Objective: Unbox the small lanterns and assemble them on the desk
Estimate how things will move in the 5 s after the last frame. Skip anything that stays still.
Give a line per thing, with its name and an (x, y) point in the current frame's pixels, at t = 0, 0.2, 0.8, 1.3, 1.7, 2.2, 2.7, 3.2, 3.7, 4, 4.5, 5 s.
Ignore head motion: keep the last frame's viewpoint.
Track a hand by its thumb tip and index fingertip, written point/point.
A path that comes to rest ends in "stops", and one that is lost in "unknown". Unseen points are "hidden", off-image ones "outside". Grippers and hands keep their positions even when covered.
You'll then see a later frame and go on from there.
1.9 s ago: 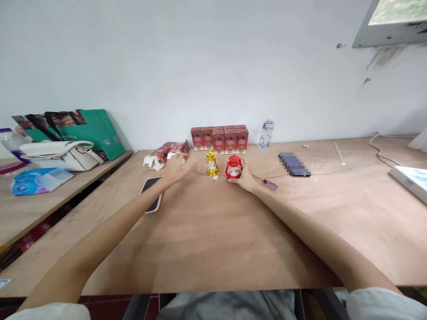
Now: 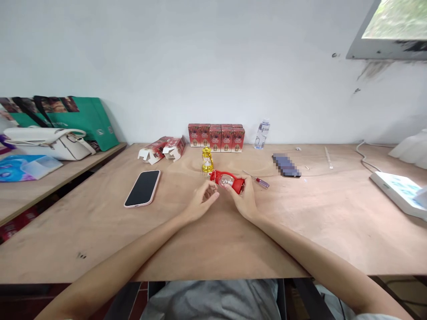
small red lantern: (227, 181) (228, 183) (220, 195) (215, 199) (215, 198) (216, 196) (253, 170) (245, 165) (229, 179) (227, 180) (233, 183) (235, 180)
left hand: (218, 193)/(216, 192) (209, 181)/(204, 190) (207, 181)/(201, 195) (209, 182)/(206, 194) (204, 181)/(197, 195) (206, 181)/(196, 193) (210, 172)/(212, 181) (228, 173)/(226, 170) (226, 190)/(225, 180) (222, 190)/(225, 181) (222, 194)/(226, 191) (222, 183)/(222, 184)
right hand: (227, 185)/(235, 180) (235, 180)/(238, 179) (230, 182)/(232, 191) (225, 185)/(227, 194) (227, 186)/(227, 193) (229, 185)/(229, 191) (262, 171)/(257, 175) (252, 168)/(252, 173) (232, 179)/(232, 176) (231, 180)/(227, 181) (243, 171)/(233, 175) (239, 172)/(242, 173)

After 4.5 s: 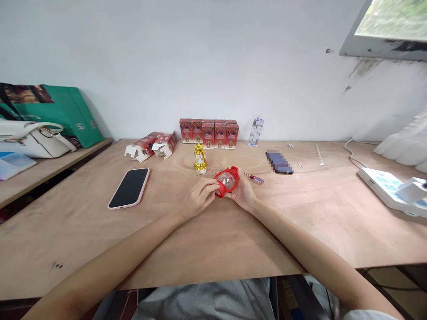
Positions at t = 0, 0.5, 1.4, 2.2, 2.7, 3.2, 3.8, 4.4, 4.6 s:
small red lantern: (227, 181) (228, 178) (233, 176) (208, 185) (206, 184) (208, 186) (208, 181) (203, 182) (203, 183)
small red-handled screwdriver: (255, 179) (255, 179) (255, 179) (255, 179) (255, 179) (255, 179) (243, 175) (223, 188) (223, 191)
small white battery cover: hidden hidden (233, 176) (215, 188) (216, 188) (215, 184) (213, 180) (207, 180) (207, 182)
left hand: (215, 193)/(219, 189) (216, 181)/(215, 182) (221, 181)/(222, 169) (214, 190)/(212, 178) (210, 185)/(208, 177) (210, 186)/(212, 179) (208, 188)/(206, 174) (211, 190)/(204, 176) (212, 190)/(204, 177)
right hand: (237, 168)/(226, 173) (233, 170)/(235, 170) (242, 169)/(237, 170) (221, 189)/(220, 189) (219, 187)/(218, 190) (218, 187)/(219, 189) (247, 174)/(244, 177) (226, 188)/(211, 184) (229, 191)/(210, 185)

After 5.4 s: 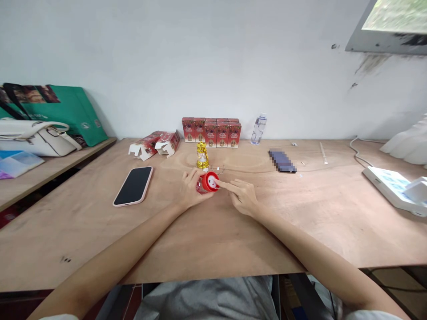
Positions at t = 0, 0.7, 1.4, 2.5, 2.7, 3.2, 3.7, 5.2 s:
small red lantern: (207, 183) (209, 186) (209, 184) (208, 179) (209, 178) (213, 177) (198, 169) (206, 178)
small red-handled screwdriver: (227, 188) (225, 191) (226, 192) (226, 188) (225, 187) (233, 177) hidden (239, 177)
small white battery cover: (212, 181) (213, 184) (213, 181) (212, 176) (213, 176) (227, 190) (228, 216) (219, 168)
left hand: (211, 188)/(207, 177) (212, 191)/(209, 178) (213, 190)/(208, 179) (211, 186)/(206, 175) (212, 184)/(206, 174) (217, 183)/(209, 174) (206, 174)/(195, 165) (211, 184)/(210, 171)
right hand: (231, 188)/(215, 181) (228, 191)/(215, 181) (232, 195)/(213, 184) (231, 192)/(213, 177) (231, 192)/(214, 178) (237, 177)/(228, 164) (229, 214)/(220, 198) (213, 179)/(213, 179)

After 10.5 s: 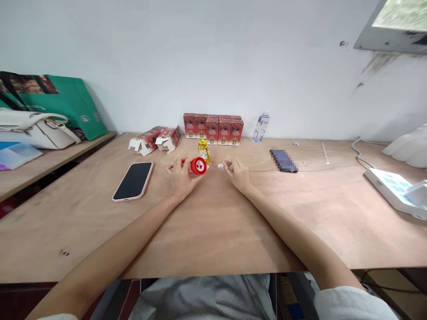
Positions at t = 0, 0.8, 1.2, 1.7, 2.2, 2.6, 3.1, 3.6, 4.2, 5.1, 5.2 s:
small red lantern: (196, 166) (212, 146) (224, 140) (217, 153) (218, 149) stops
left hand: (203, 172)/(195, 160) (218, 153)/(221, 142) (228, 152)/(232, 157) (220, 153)/(221, 158) (218, 162)/(218, 165) (214, 167)/(214, 167) (217, 168)/(216, 169) (218, 167)/(218, 169) (221, 167)/(219, 166) (218, 167)/(215, 166) (218, 163)/(215, 161)
right hand: (224, 164)/(224, 165) (228, 167)/(224, 165) (236, 180)/(235, 179) (236, 175)/(239, 174) (247, 173)/(244, 170) stops

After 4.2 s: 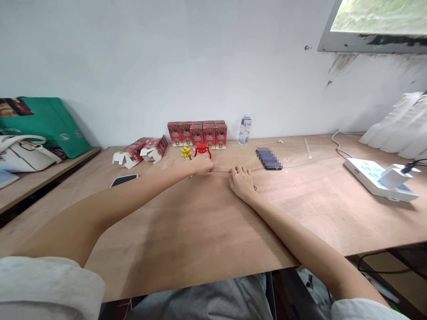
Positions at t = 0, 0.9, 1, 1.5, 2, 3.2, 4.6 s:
red lantern box: (197, 135) (197, 135) (197, 135) (197, 135) (197, 135) (203, 172) (205, 184)
left hand: (209, 172)/(207, 172) (205, 173)/(203, 173) (204, 169)/(202, 167) (190, 158)/(191, 147) (178, 132)/(180, 115) (191, 180)/(185, 172) (188, 190)/(187, 171)
right hand: (232, 176)/(230, 174) (231, 176)/(230, 174) (231, 176)/(229, 174) (237, 179)/(231, 174) (234, 176)/(229, 173) (213, 184)/(218, 165) (218, 176)/(220, 177)

